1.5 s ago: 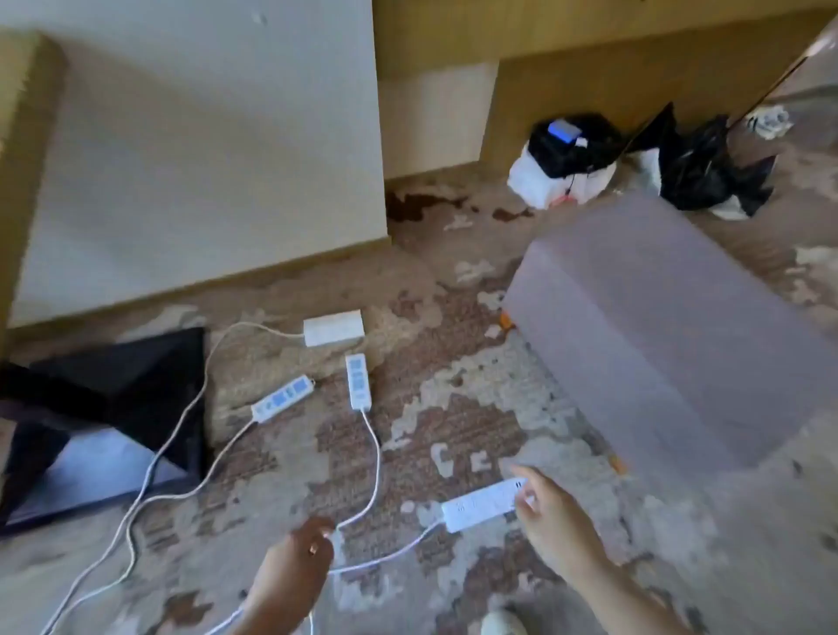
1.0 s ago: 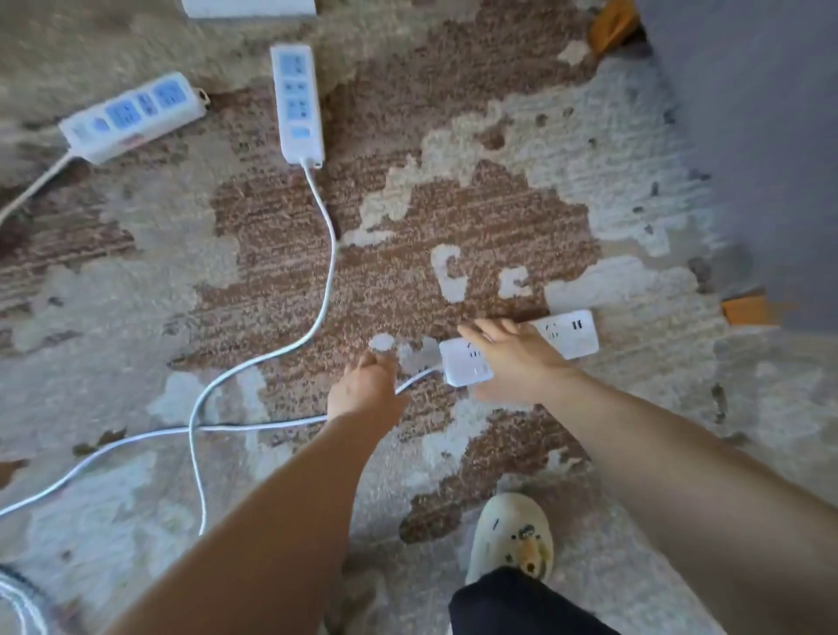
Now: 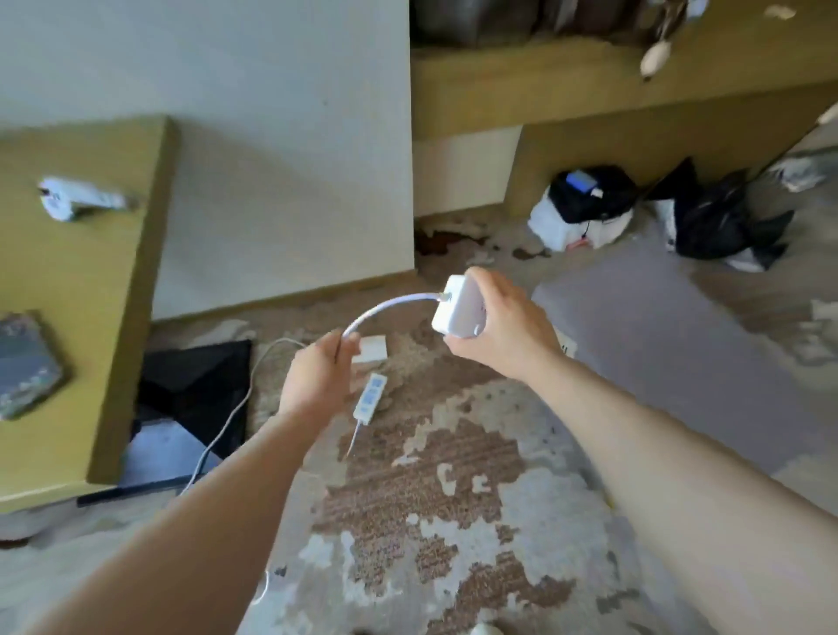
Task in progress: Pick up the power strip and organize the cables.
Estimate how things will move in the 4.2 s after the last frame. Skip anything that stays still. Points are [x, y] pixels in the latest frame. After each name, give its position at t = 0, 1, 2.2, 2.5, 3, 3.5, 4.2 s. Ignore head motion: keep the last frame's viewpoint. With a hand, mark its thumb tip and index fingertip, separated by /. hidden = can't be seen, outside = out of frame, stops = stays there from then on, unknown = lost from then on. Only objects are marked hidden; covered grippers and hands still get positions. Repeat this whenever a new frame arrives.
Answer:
long white power strip: [500, 325] outside [358, 154] [390, 223] [440, 173] [445, 212] [428, 253]
white power strip cord: [360, 318] outside [306, 198] [365, 287] [444, 226] [438, 263] [431, 291]
left hand: [351, 334]/[353, 358] outside [298, 207]/[316, 215] [360, 295]/[372, 299] [425, 238]/[434, 248] [433, 266]/[436, 271] [427, 292]/[432, 294]
right hand: [445, 340]/[463, 294] outside [353, 169]/[322, 155] [393, 246]/[365, 237] [458, 200]/[436, 185] [456, 235]/[432, 233] [440, 260]/[424, 269]

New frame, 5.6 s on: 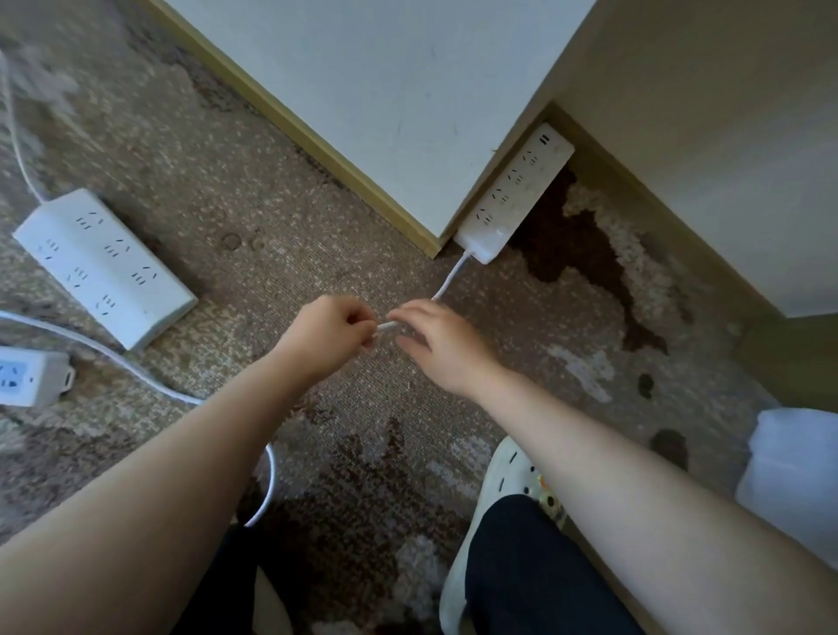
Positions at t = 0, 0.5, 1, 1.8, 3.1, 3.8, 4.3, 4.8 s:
white power strip cord: [385, 326] [272, 298] [180, 206] outside [438, 148] [466, 214] [470, 237] [395, 262]
left hand: [368, 326]/[375, 342] [208, 301]/[225, 328] outside/[38, 339] [170, 125]/[239, 196] [340, 306]/[361, 353] [284, 398]/[274, 432] [124, 378]/[116, 418] [353, 288]/[290, 313]
right hand: [401, 333]/[390, 316] [341, 293]/[348, 305] [401, 184]/[393, 227] [473, 94]/[440, 151] [441, 145]/[422, 182] [454, 74]/[430, 139] [459, 90]/[449, 153] [369, 174]/[360, 228]

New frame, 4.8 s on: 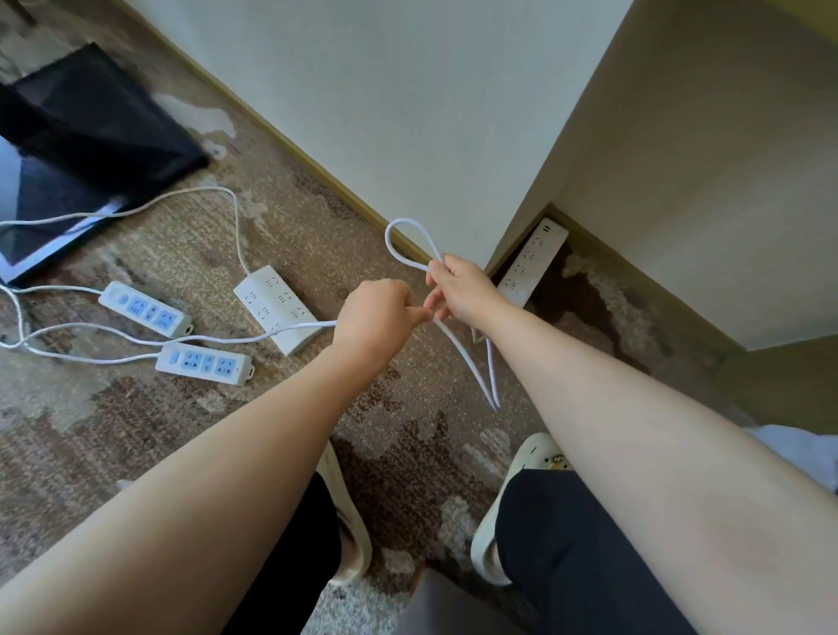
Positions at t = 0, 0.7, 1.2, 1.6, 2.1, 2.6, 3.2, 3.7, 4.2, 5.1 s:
white power strip cord: [445, 299] [449, 289] [425, 272] [472, 256] [485, 245] [466, 256] [456, 269] [458, 269] [471, 253] [502, 262]
left hand: [428, 308]/[404, 317] [413, 294]/[408, 304] [346, 244]/[354, 262] [277, 305]/[284, 321] [348, 291]/[354, 306] [398, 287]/[411, 293] [455, 299]/[457, 317] [454, 314]/[448, 337] [376, 337]/[385, 349] [327, 365]/[324, 379]
right hand: [435, 263]/[431, 285] [444, 264]/[436, 284] [427, 271]/[444, 302] [477, 237]/[485, 273] [495, 230]/[490, 259] [473, 243]/[463, 265] [452, 249]/[440, 282] [449, 251]/[441, 278] [477, 216]/[464, 238] [499, 233]/[500, 252]

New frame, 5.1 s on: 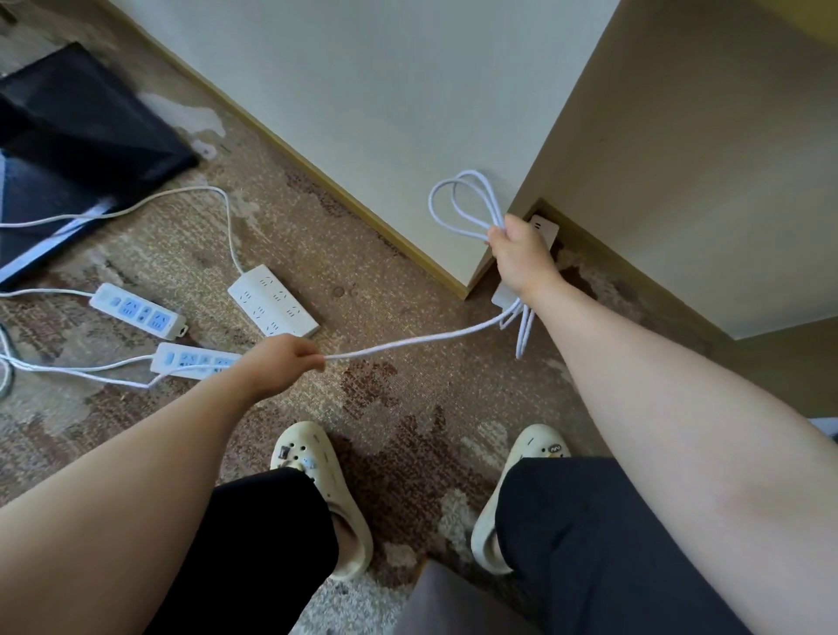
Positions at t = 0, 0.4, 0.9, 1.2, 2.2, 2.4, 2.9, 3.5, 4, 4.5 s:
white power strip cord: [498, 255] [448, 272] [443, 291] [459, 276] [461, 234] [483, 218] [511, 229] [461, 249] [472, 234] [476, 227]
left hand: [326, 361]/[324, 375] [443, 327]/[422, 337] [433, 300]/[420, 312] [386, 288]/[383, 306] [352, 236]/[364, 267] [384, 223]/[404, 252] [360, 258]/[375, 269] [440, 267]/[446, 289] [444, 280]/[448, 307] [429, 298]/[429, 330]
right hand: [494, 228]/[496, 246] [434, 256]/[431, 271] [430, 281]/[428, 294] [452, 260]/[450, 276] [457, 215]/[457, 239] [483, 202]/[476, 224] [511, 212]/[504, 235] [456, 228]/[446, 231] [468, 214]/[449, 217] [469, 228]/[461, 220]

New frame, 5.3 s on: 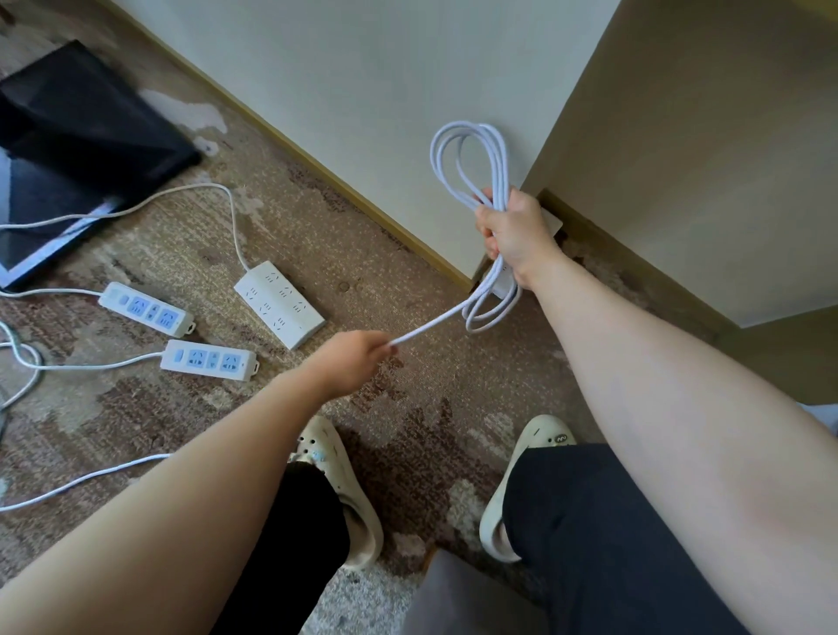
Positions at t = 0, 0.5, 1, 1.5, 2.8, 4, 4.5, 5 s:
white power strip cord: [484, 227] [475, 233] [444, 263] [452, 269] [458, 270] [471, 255] [484, 240] [489, 230]
left hand: [391, 347]/[396, 359] [385, 344]/[382, 354] [444, 299]/[444, 309] [444, 280]/[415, 277] [406, 236]/[396, 248] [295, 247]/[317, 258] [371, 262]/[384, 275] [359, 257]/[376, 254]
right hand: [481, 213]/[477, 199] [463, 223]/[455, 213] [432, 261]/[422, 253] [433, 255]/[436, 269] [438, 237]/[467, 265] [439, 264]/[459, 243] [460, 228]/[472, 237] [480, 189]/[477, 224]

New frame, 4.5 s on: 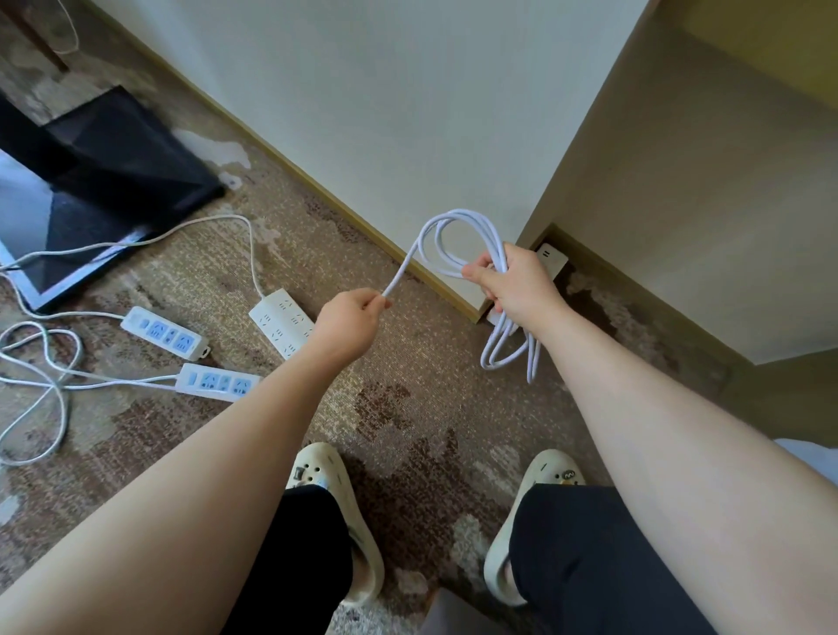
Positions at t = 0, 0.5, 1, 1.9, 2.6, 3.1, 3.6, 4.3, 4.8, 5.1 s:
white power strip cord: [488, 278] [493, 268] [507, 256] [472, 275] [481, 272] [499, 258] [493, 264] [488, 277] [478, 306] [479, 311]
left hand: [379, 297]/[391, 309] [368, 292]/[384, 289] [361, 297]/[377, 299] [469, 333]/[466, 350] [462, 353]/[468, 375] [387, 356]/[396, 367] [436, 388]/[430, 403] [502, 355]/[497, 368] [473, 334]/[447, 330] [457, 326]/[449, 325]
right hand: [465, 266]/[477, 275] [484, 230]/[482, 262] [515, 210]/[501, 241] [452, 287]/[460, 266] [472, 255]/[466, 246] [495, 232]/[487, 223] [481, 236]/[477, 227] [470, 260]/[460, 249] [455, 287]/[446, 279] [457, 293]/[447, 287]

